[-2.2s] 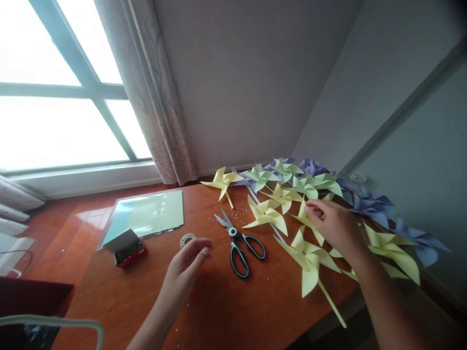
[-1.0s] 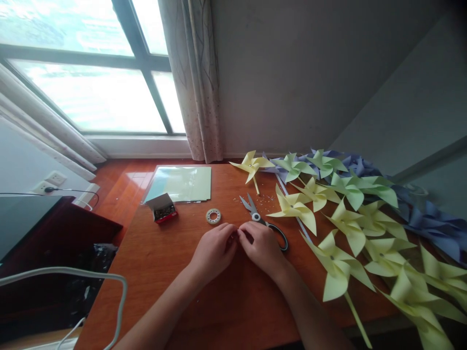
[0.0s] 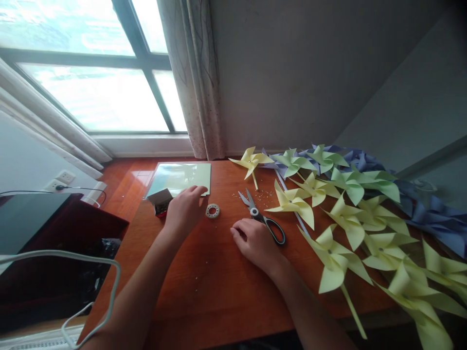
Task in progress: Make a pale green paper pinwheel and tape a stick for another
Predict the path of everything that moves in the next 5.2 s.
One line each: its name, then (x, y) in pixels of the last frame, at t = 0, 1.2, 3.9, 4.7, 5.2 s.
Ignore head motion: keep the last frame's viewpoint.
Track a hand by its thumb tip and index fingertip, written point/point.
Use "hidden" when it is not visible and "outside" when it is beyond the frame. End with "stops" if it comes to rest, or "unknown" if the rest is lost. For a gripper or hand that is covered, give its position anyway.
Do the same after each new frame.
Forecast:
pale green paper square: hidden (205, 177) (233, 295) (217, 257) (212, 281)
right hand: (234, 229)/(234, 236) (230, 236)/(233, 243) (260, 304)/(250, 296) (251, 266)/(229, 264) (252, 283)/(233, 275)

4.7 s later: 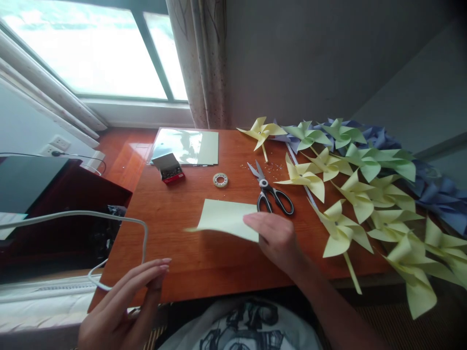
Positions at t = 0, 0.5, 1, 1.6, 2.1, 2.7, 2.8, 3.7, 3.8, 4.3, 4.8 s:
pale green paper square: (228, 220) (224, 240) (237, 239) (230, 196) (239, 235) (246, 260) (246, 259) (247, 261) (247, 260) (256, 242) (258, 230)
black and grey scissors: (264, 185) (264, 185) (264, 185) (264, 185) (264, 185) (264, 185) (264, 185) (264, 183) (256, 184) (212, 209) hidden
small tape roll: (220, 180) (220, 180) (219, 180) (195, 187) (206, 183) (215, 174) stops
left hand: (158, 286)/(164, 274) (189, 262)/(196, 257) (210, 198)/(221, 183) (173, 216)/(181, 199) (202, 207)/(205, 190) (223, 232)/(235, 219) (236, 236)/(245, 224) (242, 209)/(240, 212) (232, 212)/(229, 215) (171, 240)/(173, 240) unknown
right hand: (261, 229)/(240, 226) (263, 244)/(246, 234) (275, 247)/(265, 235) (261, 210)/(241, 203) (282, 243)/(268, 233) (279, 264)/(264, 263) (279, 264)/(264, 263) (283, 267)/(265, 266) (282, 268)/(265, 265) (295, 254)/(274, 250) (295, 247)/(274, 240)

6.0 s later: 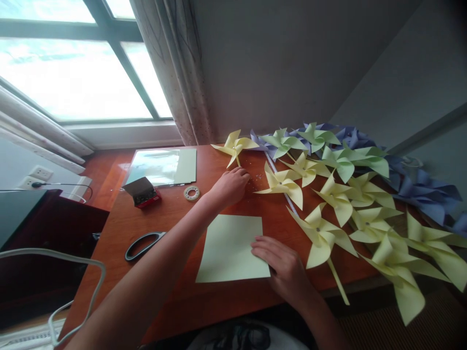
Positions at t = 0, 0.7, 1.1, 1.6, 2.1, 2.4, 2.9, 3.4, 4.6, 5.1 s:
pale green paper square: (233, 248) (235, 248) (236, 253) (237, 248) (230, 248) (231, 247) (234, 242) (231, 240) (242, 236) (239, 241)
left hand: (243, 184)/(252, 181) (216, 308)/(219, 266) (210, 291)/(223, 280) (203, 280)/(212, 273) (183, 272)/(191, 261) (213, 293)/(221, 282) (235, 290)/(244, 287) (245, 300)/(251, 311) (266, 272)/(266, 277) (263, 272)/(258, 295)
right hand: (273, 258)/(250, 254) (272, 256)/(252, 253) (272, 273)/(253, 270) (274, 266)/(257, 264) (267, 270)/(249, 268) (263, 274)/(246, 273) (260, 280)/(248, 278) (262, 280)/(255, 282) (265, 282)/(265, 280) (266, 277)/(269, 288)

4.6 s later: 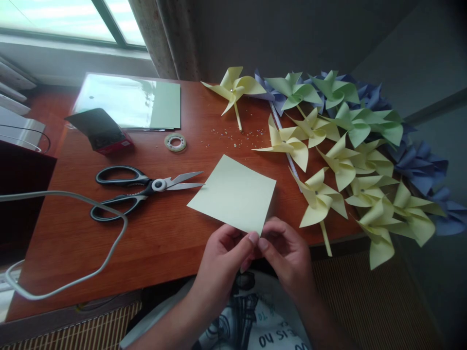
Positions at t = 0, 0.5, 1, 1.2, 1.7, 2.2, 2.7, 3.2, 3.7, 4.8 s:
pale green paper square: (236, 193) (231, 199) (229, 197) (228, 197) (225, 196) stops
left hand: (262, 231)/(260, 235) (258, 230)/(249, 252) (256, 226)/(246, 249) (256, 226)/(247, 250) (258, 226)/(249, 248) (257, 225)/(249, 251) (258, 225)/(250, 248) (256, 226)/(250, 247) (260, 230)/(256, 248) (258, 226)/(254, 245)

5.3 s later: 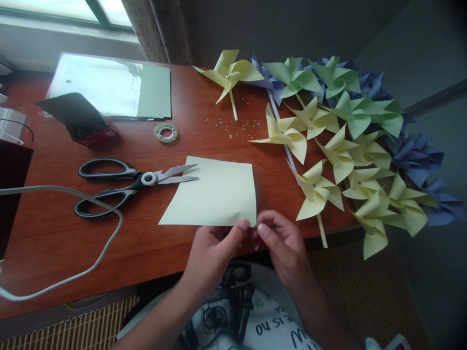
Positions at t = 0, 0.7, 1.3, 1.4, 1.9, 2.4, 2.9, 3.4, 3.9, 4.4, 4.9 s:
pale green paper square: (214, 192) (216, 193) (213, 195) (213, 195) (214, 197) (213, 196) (215, 195) (215, 195) (215, 194) (215, 194) (226, 188)
left hand: (251, 220)/(247, 237) (254, 222)/(250, 239) (251, 221)/(248, 237) (250, 221)/(247, 238) (252, 223)/(247, 241) (251, 222)/(246, 243) (245, 219)/(241, 238) (241, 219)/(238, 239) (241, 218)/(240, 235) (242, 218)/(241, 236) (235, 210)/(226, 186)

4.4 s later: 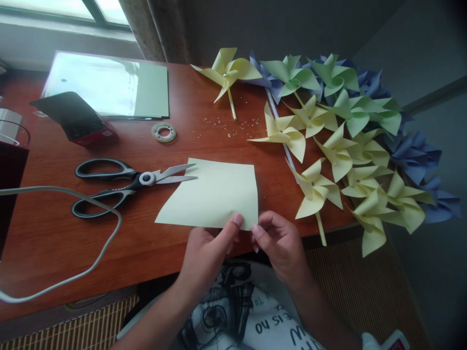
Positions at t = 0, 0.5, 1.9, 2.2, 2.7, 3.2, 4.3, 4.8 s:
pale green paper square: (214, 193) (224, 187) (219, 180) (219, 180) (217, 177) (217, 177) (209, 190) (201, 193)
left hand: (241, 217)/(240, 235) (234, 210)/(225, 185) (225, 203)/(208, 173) (223, 202)/(209, 175) (218, 200)/(206, 172) (222, 203)/(208, 175) (237, 231)/(231, 216) (231, 232)/(224, 215)
right hand: (250, 225)/(255, 236) (250, 224)/(255, 236) (252, 222)/(256, 233) (252, 221)/(254, 230) (252, 223)/(248, 229) (252, 220)/(254, 233) (234, 217)/(235, 233) (229, 221)/(229, 228)

